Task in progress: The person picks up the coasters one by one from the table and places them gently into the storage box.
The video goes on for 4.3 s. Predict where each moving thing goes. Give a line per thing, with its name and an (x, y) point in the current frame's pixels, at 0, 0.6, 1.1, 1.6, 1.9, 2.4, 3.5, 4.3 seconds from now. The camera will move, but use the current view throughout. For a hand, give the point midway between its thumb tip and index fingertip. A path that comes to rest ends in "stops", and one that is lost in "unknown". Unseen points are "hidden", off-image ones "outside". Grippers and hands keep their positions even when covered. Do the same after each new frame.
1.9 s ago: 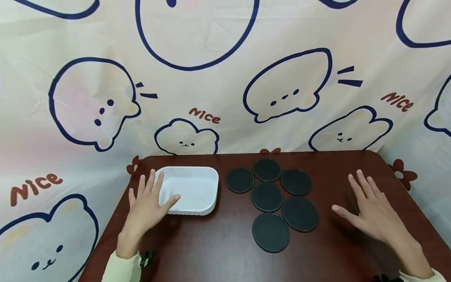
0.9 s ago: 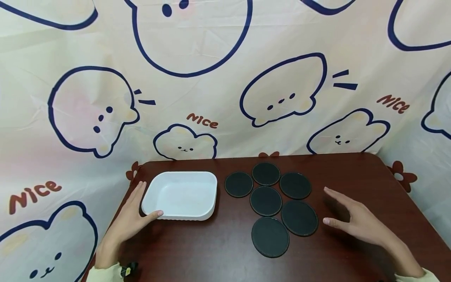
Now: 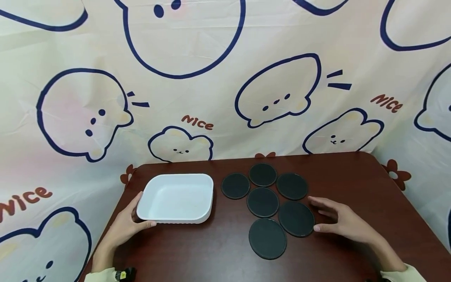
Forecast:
black round coaster: (296, 219) (296, 219) (296, 219) (296, 218) (297, 218) (296, 217) (297, 213) (264, 198)
right hand: (306, 211) (298, 212) (296, 218) (294, 218) (294, 218) (294, 217) (300, 200) (269, 187)

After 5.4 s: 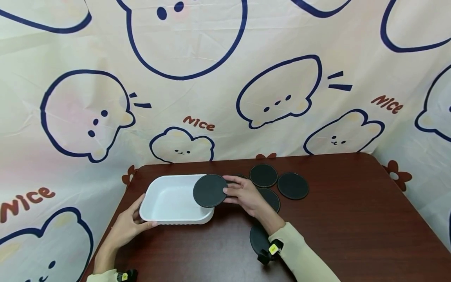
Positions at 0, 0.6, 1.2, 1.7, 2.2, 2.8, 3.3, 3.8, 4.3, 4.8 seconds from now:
black round coaster: (211, 190) (193, 192) (184, 196) (190, 199) (196, 197) stops
right hand: (219, 183) (201, 185) (189, 188) (189, 190) (207, 181) (235, 182) (265, 178) (289, 175) (299, 175) (300, 172)

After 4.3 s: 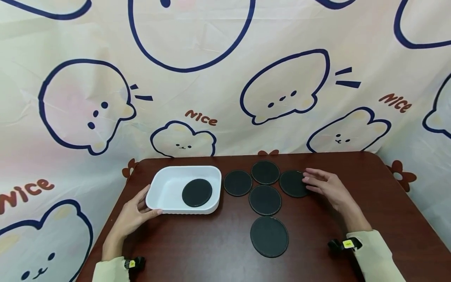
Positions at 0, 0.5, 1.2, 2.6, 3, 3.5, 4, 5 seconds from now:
black round coaster: (295, 183) (295, 183) (295, 183) (298, 183) (293, 176) (286, 175) (265, 175) (226, 180)
right hand: (302, 173) (303, 170) (296, 179) (300, 173) (298, 169) (292, 166) (272, 166) (234, 172)

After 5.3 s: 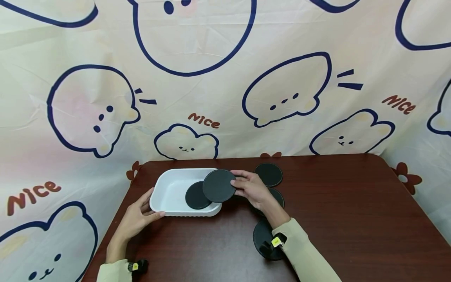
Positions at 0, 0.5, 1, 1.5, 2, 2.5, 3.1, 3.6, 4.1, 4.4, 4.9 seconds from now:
black round coaster: (219, 186) (208, 187) (200, 187) (196, 190) (197, 191) (202, 195) stops
right hand: (227, 176) (214, 178) (206, 178) (200, 180) (199, 181) (204, 177) (228, 177) (247, 185) (268, 197) (275, 203) (281, 211)

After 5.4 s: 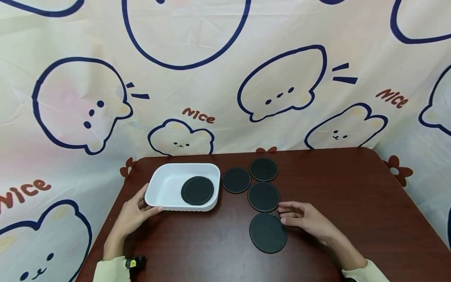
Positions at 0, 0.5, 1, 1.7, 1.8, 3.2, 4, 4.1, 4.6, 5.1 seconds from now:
black round coaster: (268, 233) (268, 233) (268, 233) (272, 230) (272, 230) (263, 218) (253, 208) (250, 205) (236, 197) (224, 191)
right hand: (276, 211) (271, 217) (268, 224) (272, 221) (272, 220) (270, 207) (260, 197) (257, 195) (245, 189) (233, 183)

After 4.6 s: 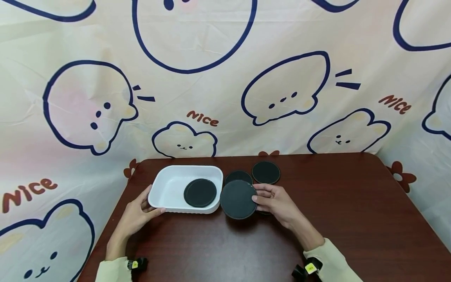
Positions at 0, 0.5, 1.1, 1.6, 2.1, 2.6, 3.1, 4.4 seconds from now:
black round coaster: (239, 200) (227, 193) (212, 185) (207, 184) (200, 186) (200, 187) (202, 189) (203, 193)
right hand: (248, 192) (236, 185) (221, 178) (215, 177) (207, 178) (205, 179) (203, 179) (239, 175)

